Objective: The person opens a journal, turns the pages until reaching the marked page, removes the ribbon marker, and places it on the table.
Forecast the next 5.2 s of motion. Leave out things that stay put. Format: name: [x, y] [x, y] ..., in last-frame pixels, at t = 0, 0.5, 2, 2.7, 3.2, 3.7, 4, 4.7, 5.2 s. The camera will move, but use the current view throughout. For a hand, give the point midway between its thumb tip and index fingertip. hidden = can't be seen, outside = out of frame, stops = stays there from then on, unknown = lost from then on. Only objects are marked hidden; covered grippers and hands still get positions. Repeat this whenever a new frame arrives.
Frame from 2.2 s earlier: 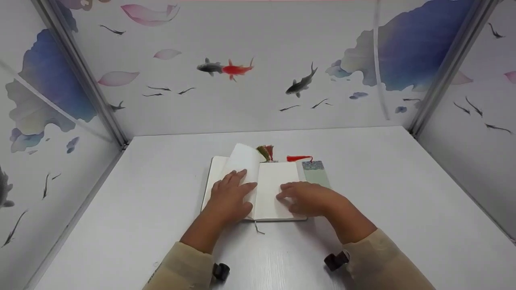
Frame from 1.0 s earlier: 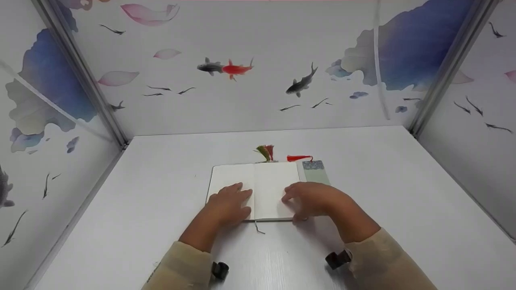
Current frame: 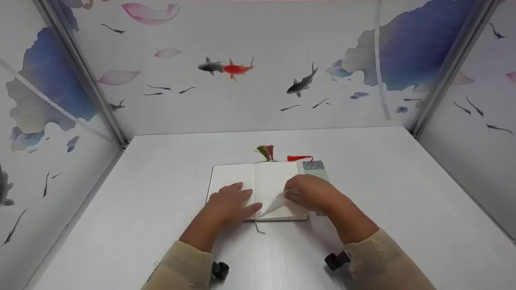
left hand: [259, 198] [262, 201] [261, 186] [261, 190] [259, 190] [258, 195] stops
right hand: [289, 196] [281, 189] [279, 182] [283, 191] [285, 199] [288, 205] [289, 208] [291, 210] [293, 198]

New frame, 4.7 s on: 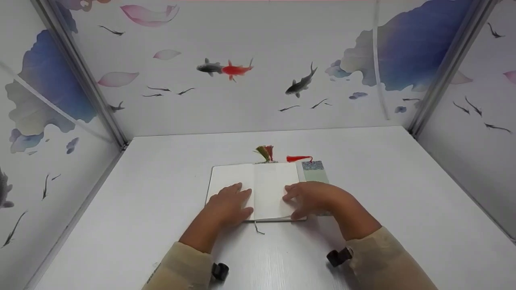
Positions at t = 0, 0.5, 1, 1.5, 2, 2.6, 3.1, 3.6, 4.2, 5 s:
yellow bookmark with green tassel: hidden [272, 201] [272, 201] [272, 201] [272, 201] [272, 201] [272, 201] [272, 201] [272, 201] [271, 188]
left hand: [255, 199] [256, 198] [262, 197] [261, 195] [259, 189] [257, 183] [262, 193] [260, 194] [253, 197] [254, 198]
right hand: [290, 210] [293, 198] [284, 187] [278, 181] [277, 177] [277, 180] [276, 182] [277, 184] [273, 185] [258, 189]

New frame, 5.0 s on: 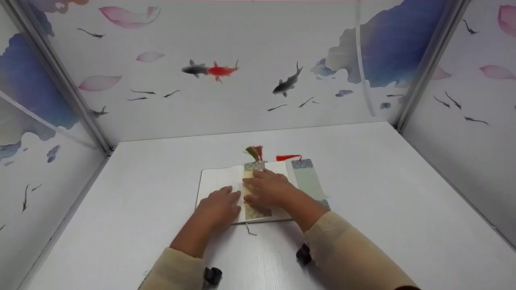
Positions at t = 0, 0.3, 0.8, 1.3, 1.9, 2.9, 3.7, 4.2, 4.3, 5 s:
yellow bookmark with green tassel: [256, 190] [260, 192] [277, 190] [280, 188] [290, 180] [333, 181] stops
right hand: [248, 190] [254, 192] [270, 189] [286, 184] [303, 170] [344, 173] [325, 169] [306, 170] [302, 170] [276, 196]

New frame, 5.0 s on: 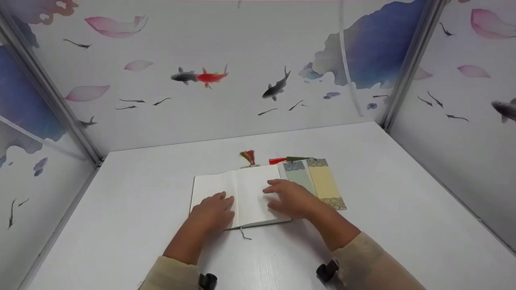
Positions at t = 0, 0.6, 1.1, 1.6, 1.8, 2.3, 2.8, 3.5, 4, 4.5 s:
right hand: [269, 199] [272, 208] [275, 215] [278, 206] [277, 201] [272, 191] [269, 187] [271, 196] [273, 207] [273, 209]

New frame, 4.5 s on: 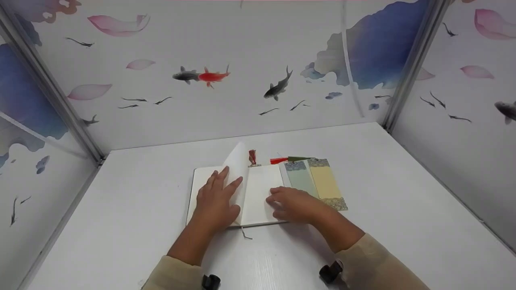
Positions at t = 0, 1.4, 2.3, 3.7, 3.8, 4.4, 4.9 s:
left hand: [242, 190] [241, 204] [242, 203] [246, 204] [246, 201] [244, 189] [246, 193]
right hand: [274, 208] [277, 214] [279, 205] [278, 183] stops

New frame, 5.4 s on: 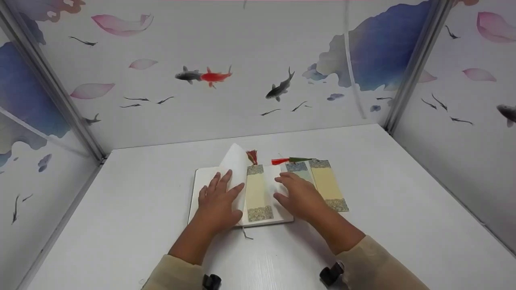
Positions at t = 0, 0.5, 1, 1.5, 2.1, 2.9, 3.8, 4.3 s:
pale yellow bookmark with ochre tassel: [257, 193] [257, 193] [257, 193] [257, 192] [262, 193] [276, 190] [272, 180] [296, 172]
right hand: [278, 188] [273, 188] [258, 186] [247, 190] [256, 193] [267, 189] [283, 165] [307, 158]

